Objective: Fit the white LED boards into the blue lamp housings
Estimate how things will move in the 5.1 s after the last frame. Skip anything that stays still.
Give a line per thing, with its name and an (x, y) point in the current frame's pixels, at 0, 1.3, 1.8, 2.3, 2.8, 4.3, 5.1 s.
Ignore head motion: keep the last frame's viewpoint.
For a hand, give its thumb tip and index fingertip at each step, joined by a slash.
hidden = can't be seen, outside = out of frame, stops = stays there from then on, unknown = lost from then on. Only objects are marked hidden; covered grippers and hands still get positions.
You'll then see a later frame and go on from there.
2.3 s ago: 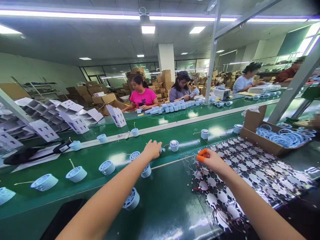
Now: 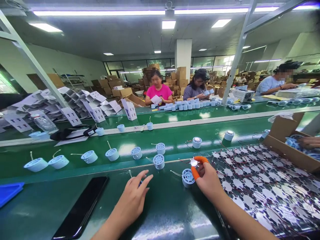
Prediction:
white LED board: (194, 162) (211, 156) (198, 170) (190, 165) (189, 165) stops
left hand: (143, 185)/(152, 174) (168, 165)/(172, 157) (185, 171)/(191, 163) (187, 170)/(190, 172) (182, 166)/(182, 164) (186, 171)/(186, 175) (184, 170)/(189, 172)
right hand: (193, 167)/(194, 164) (202, 164)/(205, 157) (195, 182)/(194, 178) (191, 175)/(191, 162) (191, 174)/(189, 162) (195, 173)/(190, 166) (193, 173)/(191, 162)

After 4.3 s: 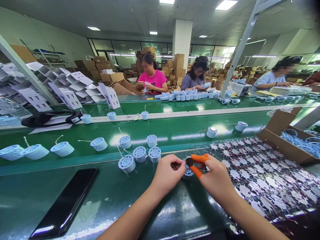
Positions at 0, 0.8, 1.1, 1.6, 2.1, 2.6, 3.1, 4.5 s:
blue lamp housing: (188, 171) (188, 171) (186, 169) (186, 170) (190, 170) (228, 188) (185, 133) (201, 132)
white LED board: (190, 161) (192, 160) (191, 165) (188, 169) (193, 168) (247, 184) (186, 131) (201, 129)
white LED board: hidden hidden hidden hidden hidden hidden (220, 155) (195, 156)
left hand: (186, 164)/(186, 169) (186, 164)/(190, 166) (179, 165)/(183, 163) (181, 171)/(190, 170) (196, 181)/(190, 161) (214, 196)/(221, 176) (182, 139)/(179, 130) (181, 166)/(188, 158)
right hand: (196, 167)/(191, 159) (196, 167)/(193, 156) (194, 172)/(190, 165) (190, 173)/(186, 169) (218, 157)/(214, 152) (216, 171)/(217, 161) (219, 159)/(219, 154) (196, 165)/(193, 157)

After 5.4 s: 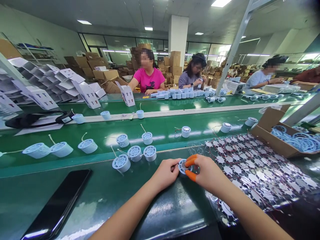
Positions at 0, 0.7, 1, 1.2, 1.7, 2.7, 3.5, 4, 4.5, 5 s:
blue lamp housing: (184, 167) (183, 160) (185, 162) (185, 163) (192, 162) (191, 163) (193, 163) (192, 165) (196, 157) (194, 162)
left hand: (180, 167)/(188, 163) (180, 168)/(185, 153) (194, 180)/(185, 151) (192, 179)/(187, 153) (187, 174)/(191, 161) (184, 170)/(189, 166) (185, 172)/(191, 167) (183, 173)/(188, 172) (176, 166)/(176, 160) (173, 173)/(183, 172)
right hand: (188, 172)/(185, 168) (188, 169)/(191, 143) (187, 175)/(191, 149) (187, 175)/(191, 149) (196, 173)/(193, 146) (190, 170)/(192, 146) (193, 171)/(194, 145) (189, 174)/(191, 149) (196, 169)/(203, 140) (189, 175)/(201, 149)

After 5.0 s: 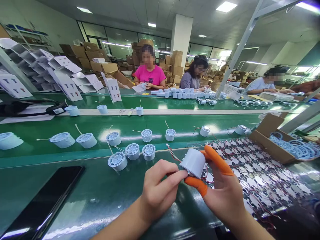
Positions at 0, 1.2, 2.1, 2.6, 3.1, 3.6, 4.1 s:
blue lamp housing: (193, 163) (195, 163) (192, 162) (192, 162) (199, 157) (219, 148) (217, 131)
white LED board: hidden hidden hidden hidden (195, 165) (208, 143) (217, 129)
left hand: (175, 174)/(188, 174) (178, 170)/(189, 173) (176, 169)/(185, 170) (176, 168)/(181, 174) (179, 170)/(181, 178) (215, 153)/(222, 140) (202, 134)/(200, 123)
right hand: (192, 177)/(207, 151) (189, 175)/(203, 147) (188, 174)/(202, 148) (186, 175)/(201, 147) (199, 172)/(212, 141) (222, 145)/(221, 140) (199, 166)/(200, 162)

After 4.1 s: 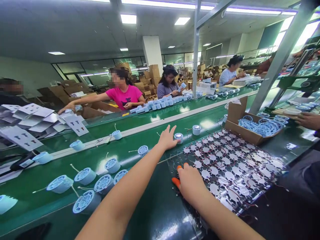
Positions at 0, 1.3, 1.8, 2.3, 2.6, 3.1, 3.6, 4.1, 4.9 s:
blue lamp housing: hidden (164, 189) (161, 190) (161, 190) (161, 190) (158, 192) (155, 179) (150, 146) (145, 149)
blue lamp housing: (112, 165) (112, 165) (112, 165) (112, 165) (112, 165) (112, 165) (112, 165) (127, 169) (159, 177)
white LED board: hidden (157, 177) (145, 180) (139, 197) (143, 198) (143, 196) (149, 179) (149, 144) (145, 147)
left hand: (179, 141)/(175, 130) (156, 184)/(162, 184) (150, 182)/(155, 174) (153, 187)/(158, 185) (156, 194)/(160, 199) (164, 201)/(165, 186) (162, 180)/(161, 164) (145, 158)/(147, 143) (160, 179)/(162, 167)
right hand: (176, 178)/(178, 172) (160, 177)/(168, 169) (161, 185)/(160, 171) (168, 193)/(162, 190) (165, 195)/(160, 192) (164, 195)/(162, 181) (165, 173)/(173, 154) (185, 195)/(184, 186) (186, 179)/(184, 174)

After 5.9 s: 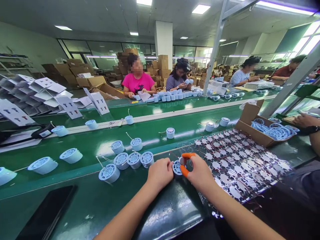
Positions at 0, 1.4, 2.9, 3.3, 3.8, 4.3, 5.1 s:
blue lamp housing: (178, 168) (181, 168) (168, 135) stops
blue lamp housing: (137, 144) (137, 144) (173, 160) (174, 165) (177, 167) (177, 167) (181, 166)
white LED board: (183, 161) (182, 166) (168, 132) stops
white LED board: hidden hidden (207, 151) (197, 163) (194, 148) (181, 163) (181, 165)
left hand: (171, 163)/(170, 169) (184, 177)/(183, 165) (176, 166)/(174, 151) (169, 158)/(173, 158) (170, 161)/(175, 154) (168, 159)/(171, 159) (179, 174)/(180, 161)
right hand: (185, 167)/(183, 161) (182, 169)/(180, 158) (205, 155)/(205, 152) (200, 170)/(197, 159) (194, 154)/(193, 148) (183, 169)/(181, 164) (177, 170)/(177, 150)

